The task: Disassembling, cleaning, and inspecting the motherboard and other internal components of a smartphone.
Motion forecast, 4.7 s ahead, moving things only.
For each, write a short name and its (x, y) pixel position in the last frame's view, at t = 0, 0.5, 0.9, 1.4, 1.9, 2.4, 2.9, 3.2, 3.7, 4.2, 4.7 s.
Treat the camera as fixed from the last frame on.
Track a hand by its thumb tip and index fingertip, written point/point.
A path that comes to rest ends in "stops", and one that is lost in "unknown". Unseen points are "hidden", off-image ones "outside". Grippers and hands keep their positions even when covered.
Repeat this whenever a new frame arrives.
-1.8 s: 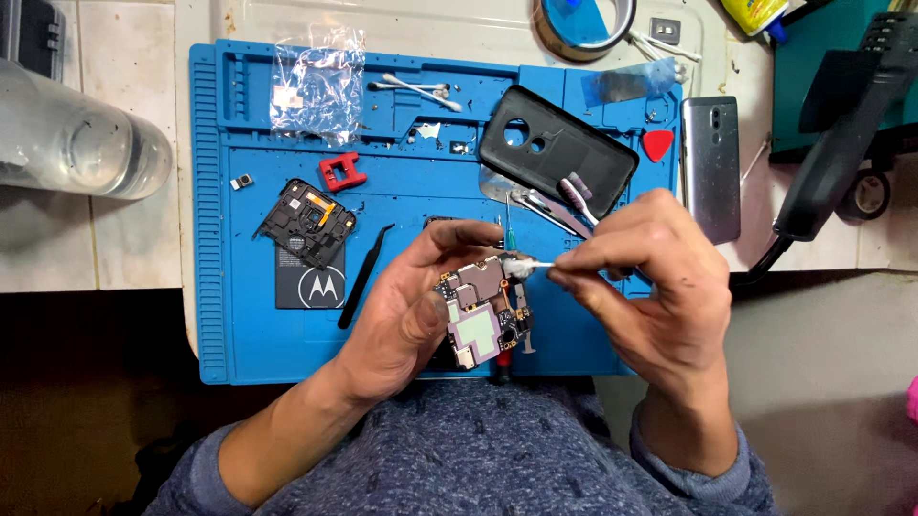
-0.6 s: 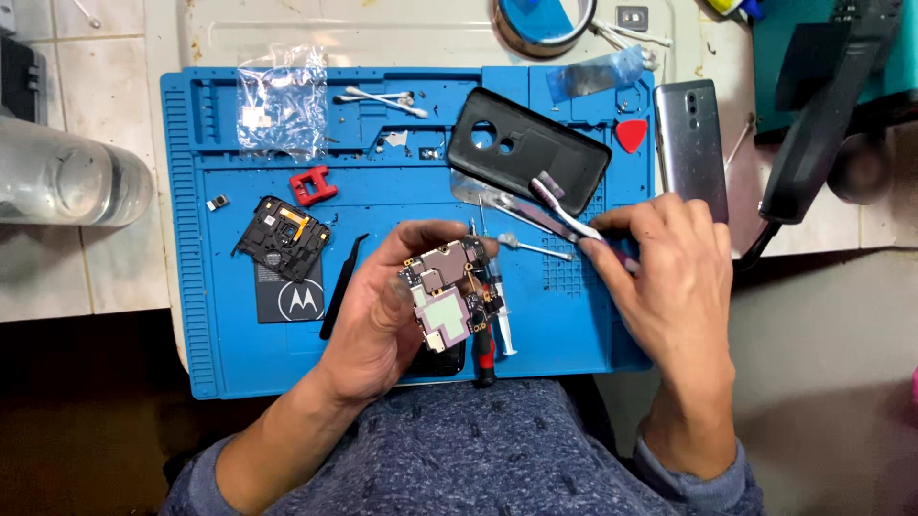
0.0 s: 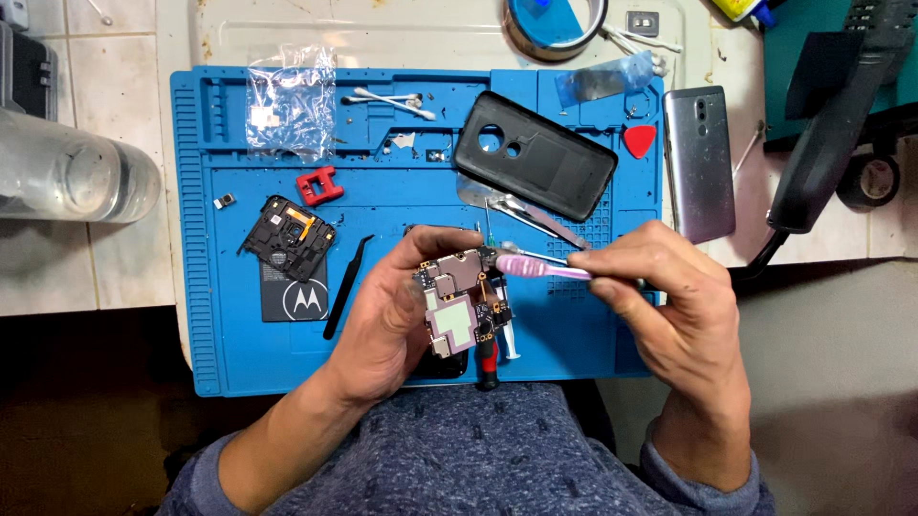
smartphone motherboard: (462, 300) (459, 297) (398, 281) (432, 315) (437, 321) (454, 328) (436, 323) (430, 323) (427, 320) (406, 278) (417, 283)
purple and white toothbrush: (591, 274) (595, 264) (596, 233) (591, 246) stops
syringe with needle: (508, 321) (508, 321) (508, 321) (508, 321) (508, 321) (508, 321) (508, 321) (508, 321) (508, 321) (508, 321) (494, 287)
left hand: (410, 289)/(475, 242) (408, 288)/(473, 245) (343, 291)/(389, 213) (381, 330)/(435, 252) (384, 337)/(439, 249) (434, 384)/(446, 260) (415, 378)/(405, 247) (417, 383)/(400, 247) (434, 385)/(432, 268) (425, 321)/(386, 217) (430, 332)/(395, 222)
right hand: (592, 279)/(579, 258) (589, 277)/(582, 253) (586, 235)/(581, 218) (481, 289)/(483, 297) (485, 286)/(496, 306) (488, 281)/(502, 300) (497, 279)/(481, 303) (492, 298)/(490, 324) (516, 278)/(503, 295) (490, 309)/(533, 304) (500, 313)/(537, 305)

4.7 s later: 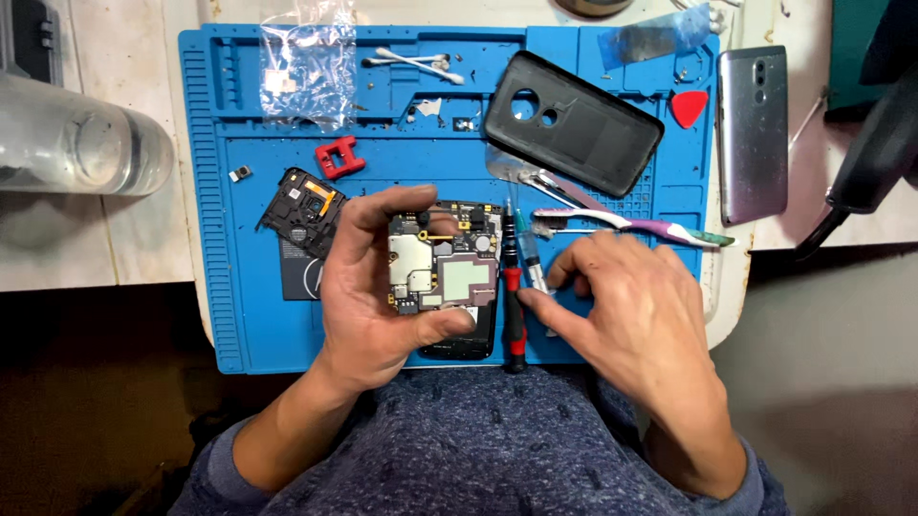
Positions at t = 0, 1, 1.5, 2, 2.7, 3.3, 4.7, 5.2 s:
smartphone motherboard: (443, 264) (445, 271) (443, 273) (443, 273) (448, 273) (460, 265) (487, 277) (496, 283)
purple and white toothbrush: (634, 225) (634, 225) (634, 225) (634, 225) (634, 225) (634, 225) (654, 288) (656, 276)
syringe with needle: (535, 272) (641, 309) (643, 308) (674, 302) (640, 298) (595, 273) stops
left hand: (457, 317)/(419, 198) (461, 345)/(427, 218) (458, 349)/(427, 218) (458, 347)/(427, 218) (462, 348)/(428, 222) (478, 328)/(441, 207) (507, 338)/(474, 210) (514, 352)/(486, 225)
right hand: (526, 294)/(565, 286) (670, 326)/(687, 288) (659, 324)/(680, 292) (693, 318)/(722, 283) (653, 314)/(679, 285) (607, 281)/(625, 269) (647, 295)/(676, 276) (645, 295)/(678, 281)

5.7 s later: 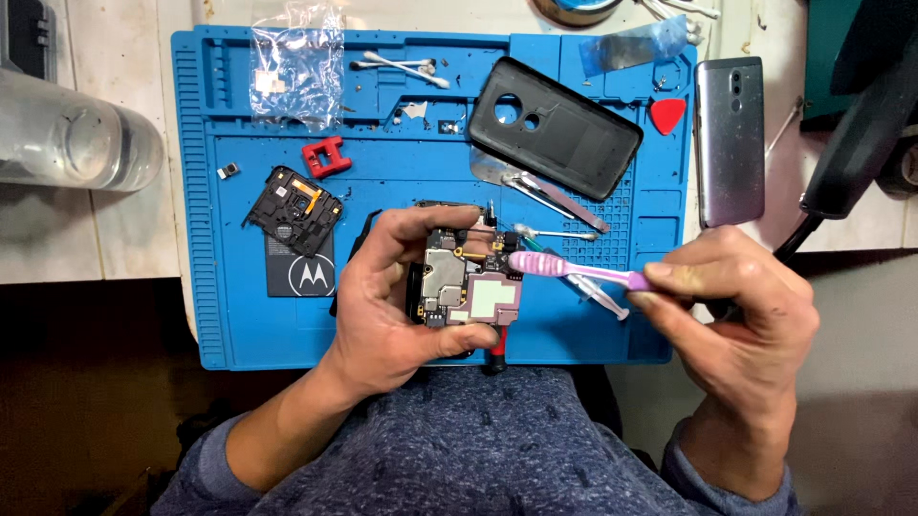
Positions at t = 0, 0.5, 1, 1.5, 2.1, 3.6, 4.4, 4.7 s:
smartphone motherboard: (469, 278) (463, 280) (464, 276) (450, 257) (459, 270) stops
cotton swab with fluffy tip: (555, 234) (555, 234) (555, 234) (555, 234) (552, 238) (539, 265) (533, 252) (539, 259)
purple and white toothbrush: (631, 280) (630, 288) (621, 273) (610, 231) (567, 199) stops
left hand: (487, 345)/(462, 219) (479, 343)/(453, 221) (477, 337)/(453, 219) (470, 311)/(434, 201) (476, 328)/(445, 213) stops
right hand: (622, 299)/(657, 288) (627, 301)/(660, 284) (625, 285)/(657, 271) (604, 232)/(626, 232) (557, 228)/(578, 231) (556, 259)/(568, 267) (545, 258)/(561, 258) (549, 263)/(564, 263)

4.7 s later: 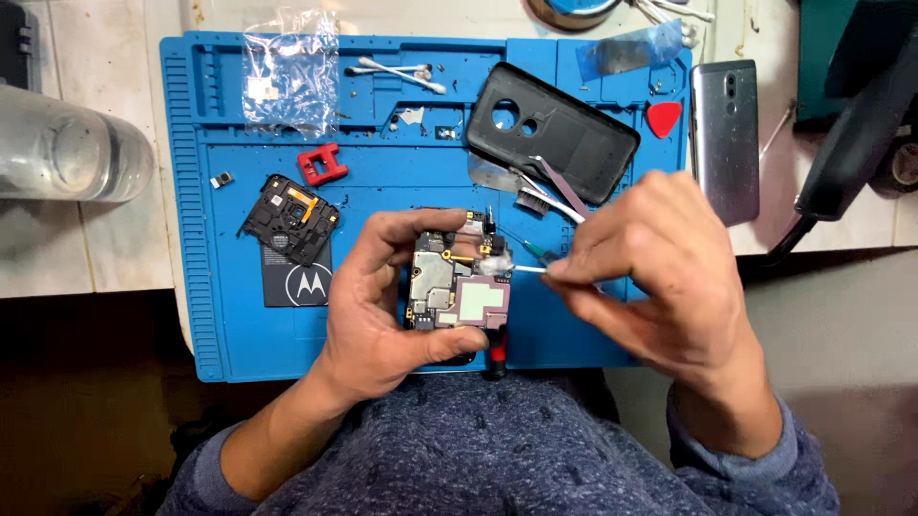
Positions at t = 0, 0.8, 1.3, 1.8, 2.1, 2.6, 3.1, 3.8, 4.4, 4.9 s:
smartphone motherboard: (460, 281) (455, 284) (452, 274) (460, 277) (465, 278) (467, 286) (462, 272) (465, 273) (456, 258) (475, 263)
cotton swab with fluffy tip: (539, 269) (548, 294) (558, 250) stops
purple and white toothbrush: (577, 216) (577, 216) (577, 216) (622, 250) (659, 299) (640, 296) (614, 324) (565, 340) (624, 264) (579, 232)
left hand: (476, 341)/(451, 221) (470, 340)/(441, 223) (472, 335)/(436, 216) (480, 336)/(442, 219) (484, 340)/(450, 220) (488, 348)/(455, 227) (490, 334)/(455, 216) (496, 325)/(456, 218) (492, 301)/(438, 205) (509, 316)/(462, 212)
right hand: (549, 272)/(565, 272) (568, 292)/(581, 303) (576, 254)/(601, 254) (597, 259)/(620, 239) (619, 284)/(639, 270) (606, 303)/(639, 298) (617, 296)/(663, 301) (577, 321)/(610, 321) (614, 267)/(641, 274) (548, 254)/(573, 237)

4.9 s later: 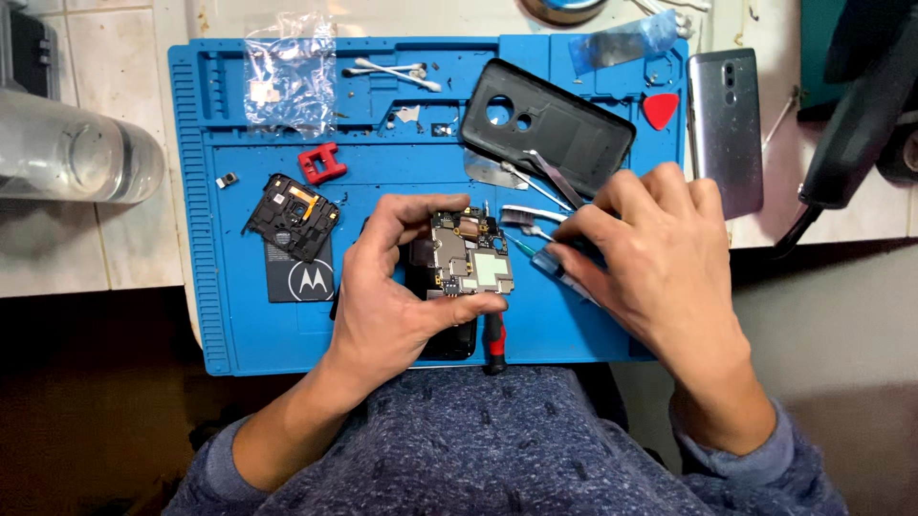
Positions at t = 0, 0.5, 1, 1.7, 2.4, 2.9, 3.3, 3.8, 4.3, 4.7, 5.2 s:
smartphone motherboard: (470, 254) (476, 249) (475, 255) (472, 250) (461, 253) (465, 258) (471, 263) (461, 289) (463, 290) (462, 295) (451, 293)
cotton swab with fluffy tip: (552, 239) (521, 303) (492, 281) (570, 215) (540, 239) stops
purple and white toothbrush: (571, 221) (571, 221) (571, 221) (571, 221) (617, 231) (575, 317) (571, 307) (622, 272) (579, 308) (583, 278) (630, 279)
left hand: (504, 305)/(458, 204) (505, 294)/(463, 202) (507, 291)/(468, 206) (504, 295)/(460, 207) (493, 304)/(454, 198) (499, 307)/(456, 202) (504, 316)/(459, 207) (484, 361)/(451, 230) (489, 360)/(456, 233) (486, 363)/(454, 238) (466, 363)/(444, 231)
right hand: (549, 247)/(573, 230) (517, 302)/(531, 296) (505, 290)/(508, 279) (579, 223)/(594, 227) (625, 237)/(628, 228) (598, 312)/(607, 289) (587, 309)/(594, 294) (631, 274)/(643, 260) (589, 307)/(600, 287) (587, 288)/(598, 268) (630, 293)/(644, 274)

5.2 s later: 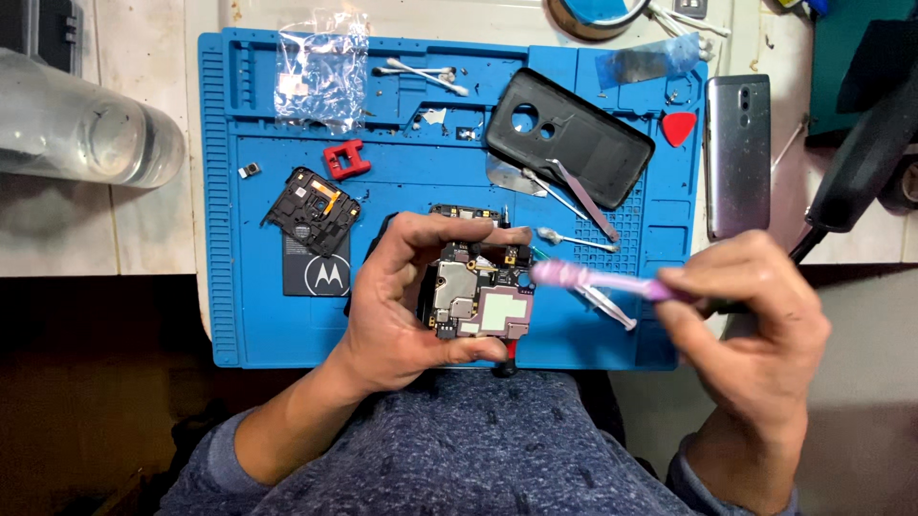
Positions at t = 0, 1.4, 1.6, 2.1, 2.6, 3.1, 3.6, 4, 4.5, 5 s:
smartphone motherboard: (482, 292) (487, 299) (485, 298) (415, 265) (431, 271) (415, 272) (433, 280) (437, 286) (437, 286) (447, 282)
cotton swab with fluffy tip: (577, 241) (577, 241) (577, 241) (577, 241) (577, 241) (577, 241) (577, 241) (557, 216) (557, 195) (604, 135)
purple and white toothbrush: (648, 288) (570, 233) (570, 233) (570, 233) (570, 233) (576, 241) (600, 232) (569, 198) (569, 209) (569, 222)
syringe with needle: (587, 291) (587, 291) (587, 291) (587, 291) (545, 257) (566, 277) stops
red and black screwdriver: (508, 351) (508, 351) (508, 351) (508, 351) (510, 284) (544, 290) stops
black phone back cover: (569, 138) (569, 138) (569, 138) (569, 138) (569, 138) (569, 138) (569, 138) (578, 114) (587, 109) (582, 102)
left hand: (495, 361)/(477, 231) (497, 365)/(481, 242) (495, 366)/(480, 236) (446, 314)/(393, 210) (439, 332)/(420, 209) (422, 326)/(405, 209) (441, 336)/(422, 223) (447, 344)/(425, 228) (445, 345)/(427, 228) (456, 338)/(435, 225)
right hand: (647, 302)/(662, 284) (542, 304)/(528, 266) (553, 307)/(547, 273) (528, 308)/(529, 278) (495, 325)/(503, 290) (580, 242)/(608, 246) (603, 243)/(603, 228) (582, 219)/(614, 227) (587, 226)/(596, 219) (608, 177)/(638, 153)

